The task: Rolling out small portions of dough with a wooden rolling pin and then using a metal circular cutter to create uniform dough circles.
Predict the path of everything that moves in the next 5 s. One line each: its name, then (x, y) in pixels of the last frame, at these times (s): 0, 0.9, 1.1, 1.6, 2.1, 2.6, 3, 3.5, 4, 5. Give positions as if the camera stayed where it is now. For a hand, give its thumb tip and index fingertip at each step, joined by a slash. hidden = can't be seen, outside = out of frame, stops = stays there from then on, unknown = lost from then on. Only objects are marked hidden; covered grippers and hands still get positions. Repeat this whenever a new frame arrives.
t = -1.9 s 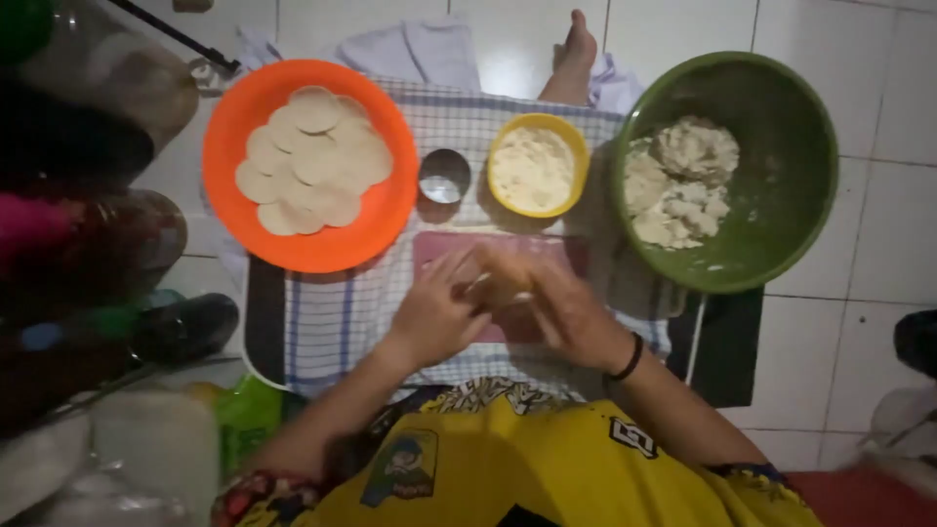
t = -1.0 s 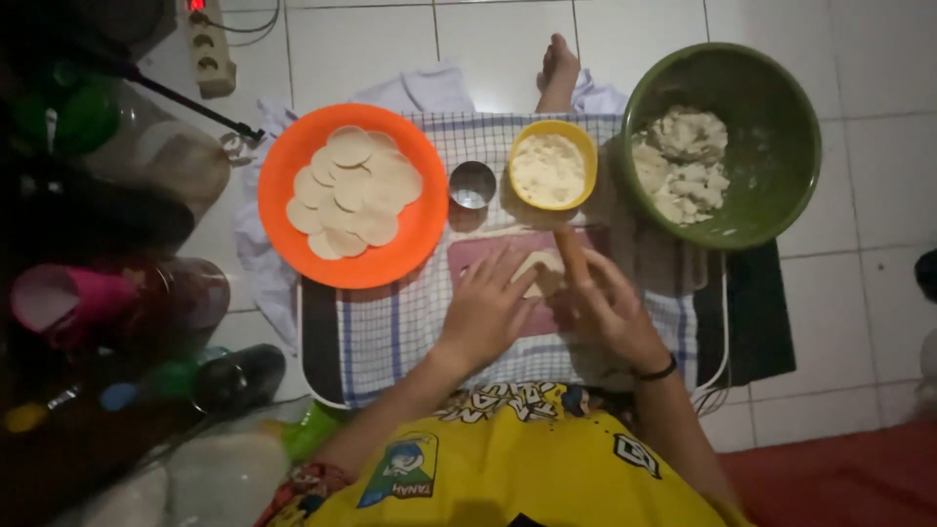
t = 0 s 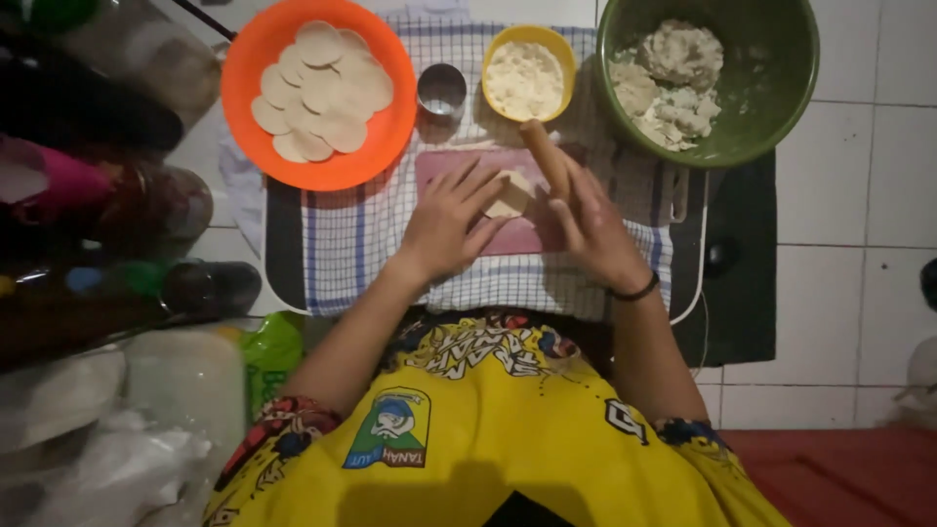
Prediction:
wooden rolling pin: (555, 173) (497, 195) (494, 194) (498, 182) (493, 192) (500, 205) (502, 203) (505, 169) (502, 194) (499, 165)
flattened piece of dough: (507, 193) (495, 184) (495, 180) (498, 178) (492, 181) (499, 183) (500, 186) (502, 172) (500, 185) (496, 194)
left hand: (507, 219)/(508, 180) (498, 208)/(497, 168) (499, 209)/(493, 173) (492, 194)/(478, 141) (499, 204)/(468, 154) (490, 234)/(479, 183) (482, 239)/(489, 200) (496, 189)/(489, 143) (501, 237)/(485, 183) (495, 178)/(476, 121)
right hand: (548, 203)/(551, 156) (504, 207)/(498, 175) (504, 206)/(499, 179) (493, 198)/(519, 148) (501, 212)/(517, 158) (498, 241)/(526, 186) (517, 236)/(520, 200) (498, 193)/(530, 145) (497, 251)/(527, 191) (499, 180)/(525, 129)

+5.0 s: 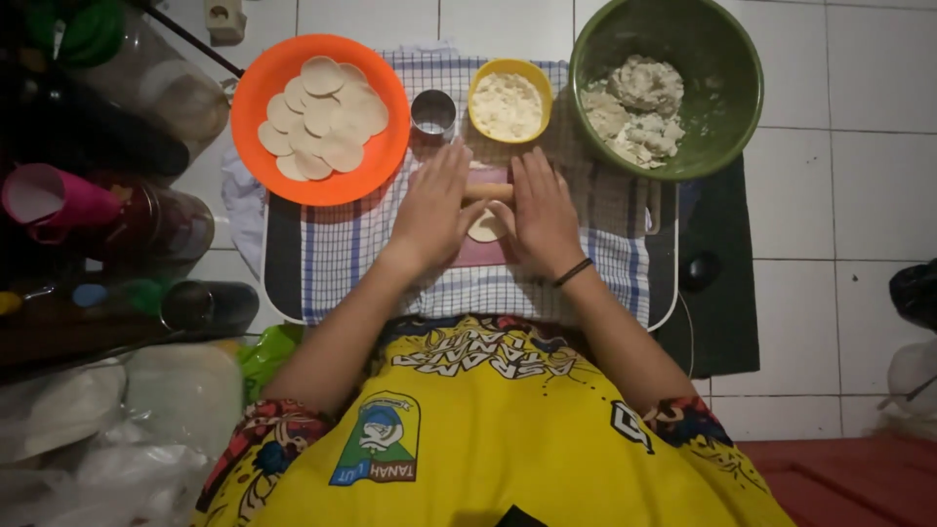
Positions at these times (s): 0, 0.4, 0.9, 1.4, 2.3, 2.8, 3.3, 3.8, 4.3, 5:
wooden rolling pin: (490, 192) (494, 228) (490, 218) (487, 204) (491, 221) (493, 193) (494, 222) (495, 235) (491, 247) (488, 252)
left hand: (486, 204)/(467, 150) (487, 278)/(471, 221) (490, 261)/(468, 197) (485, 227)/(465, 170) (487, 254)/(468, 197) (484, 196)/(469, 151) (490, 253)/(474, 205) (492, 271)/(476, 220) (493, 210)/(484, 179) (463, 201)/(454, 202)
right hand: (490, 206)/(515, 158) (492, 289)/(517, 226) (495, 245)/(513, 189) (485, 226)/(512, 168) (489, 249)/(517, 190) (495, 197)/(526, 152) (490, 252)/(521, 198) (486, 278)/(518, 217) (497, 260)/(505, 237) (504, 261)/(503, 243)

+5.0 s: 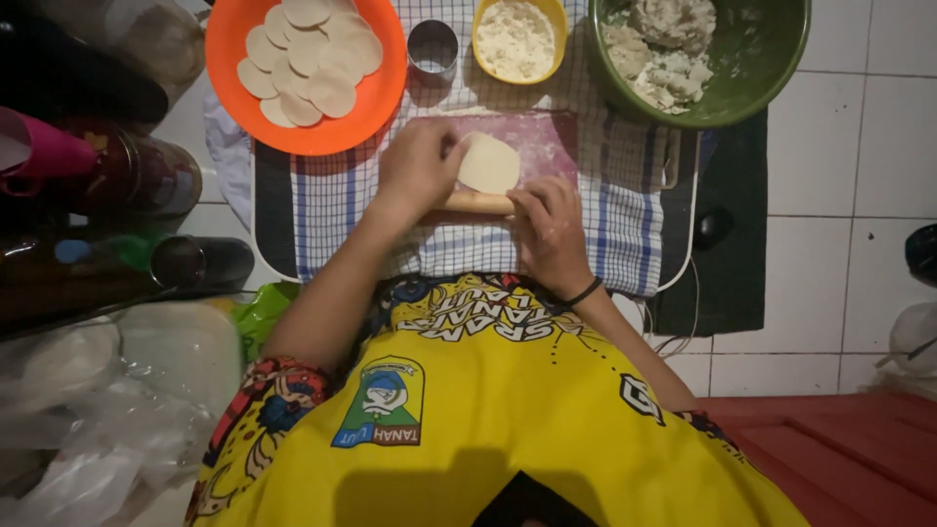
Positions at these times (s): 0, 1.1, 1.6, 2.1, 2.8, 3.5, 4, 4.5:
wooden rolling pin: (490, 203) (495, 158) (492, 177) (489, 167) (490, 150) (490, 147) (494, 155) (493, 185)
left hand: (464, 148)/(454, 150) (493, 172)/(473, 120) (481, 214)/(467, 159) (485, 185)/(467, 161) (481, 149)/(459, 100) (486, 147)/(462, 90) (490, 156)/(475, 113) (488, 216)/(474, 162)
right hand: (506, 214)/(507, 195) (487, 177)/(529, 118) (495, 215)/(521, 151) (514, 183)/(515, 154) (490, 162)/(517, 108) (483, 162)/(517, 106) (487, 169)/(526, 112) (487, 237)/(518, 174)

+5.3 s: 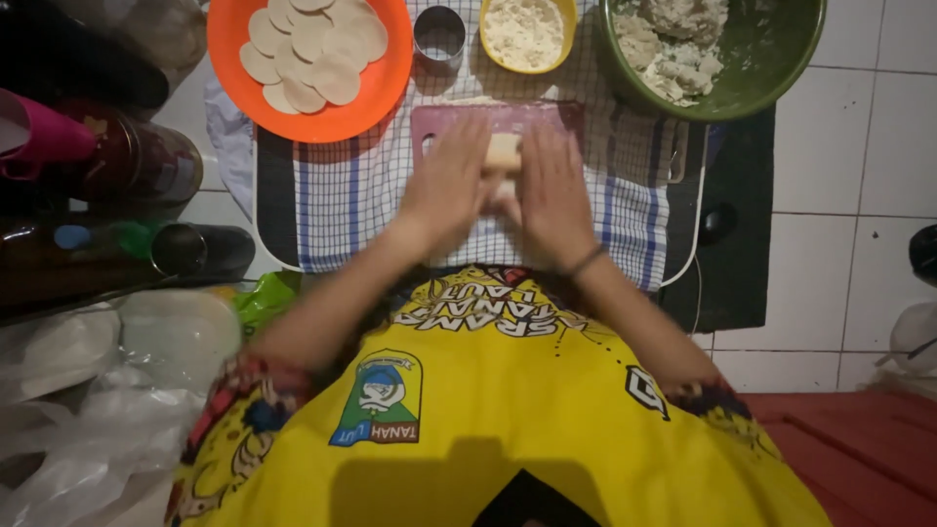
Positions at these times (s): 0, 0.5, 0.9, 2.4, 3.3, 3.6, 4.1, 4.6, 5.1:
wooden rolling pin: (502, 161) (500, 189) (500, 195) (501, 189) (502, 148) (501, 190) (505, 177) (507, 153) (505, 176)
left hand: (493, 180)/(491, 121) (496, 239)/(490, 181) (502, 243)/(490, 185) (504, 237)/(490, 178) (507, 144)/(490, 94) (506, 236)/(487, 174) (504, 200)/(492, 135) (510, 145)/(492, 94) (511, 194)/(494, 138)
right hand: (489, 199)/(520, 129) (497, 255)/(522, 188) (500, 262)/(522, 197) (494, 251)/(524, 184) (495, 159)/(531, 99) (491, 253)/(523, 182) (491, 210)/(525, 140) (497, 163)/(533, 103) (495, 212)/(525, 143)

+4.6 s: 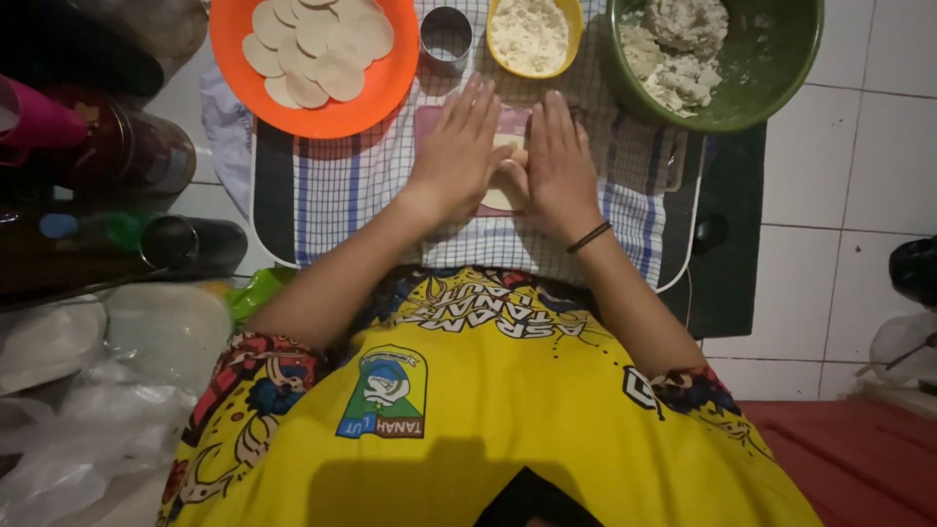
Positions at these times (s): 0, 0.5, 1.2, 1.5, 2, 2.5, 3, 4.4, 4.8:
wooden rolling pin: (509, 155) (507, 178) (509, 169) (509, 173) (509, 159) (504, 193) (506, 188) (506, 190) (509, 163)
left hand: (513, 148)/(497, 97) (512, 197)/(498, 140) (516, 180)/(500, 122) (512, 180)/(499, 121) (513, 149)/(495, 99) (509, 227)/(495, 169) (514, 217)/(498, 158) (509, 222)/(497, 162) (507, 164)/(499, 110)
right hand: (499, 165)/(536, 107) (495, 214)/(527, 146) (500, 188)/(532, 127) (498, 192)/(528, 125) (509, 165)/(536, 109) (493, 243)/(526, 176) (496, 231)/(528, 166) (496, 237)/(524, 172) (504, 172)/(531, 108)

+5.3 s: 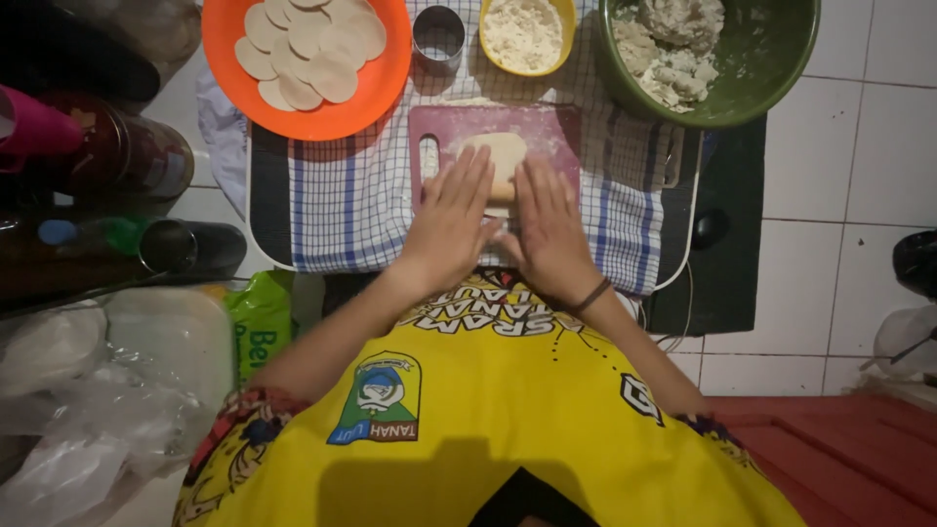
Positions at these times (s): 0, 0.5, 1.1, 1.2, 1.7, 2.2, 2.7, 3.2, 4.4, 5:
wooden rolling pin: (501, 190) (500, 190) (502, 173) (501, 184) (501, 168) (499, 190) (501, 180) (500, 190) (497, 231) (494, 239)
flattened piece of dough: (498, 170) (498, 169) (501, 171) (501, 169) (498, 174) (498, 171) (501, 170) (500, 176) (503, 188) (501, 197)
left hand: (505, 219)/(493, 163) (507, 220)/(493, 161) (509, 175)/(496, 118) (505, 204)/(491, 148) (513, 167)/(493, 110) (507, 220)/(494, 161) (503, 199)/(491, 135) (495, 189)/(489, 141) (519, 155)/(501, 148) (522, 202)/(523, 183)
right hand: (492, 237)/(517, 170) (490, 234)/(516, 168) (494, 192)/(518, 128) (493, 224)/(516, 156) (495, 185)/(522, 120) (488, 233)/(516, 168) (490, 208)/(518, 141) (516, 204)/(514, 176) (525, 236)/(519, 218) (521, 235)/(512, 225)

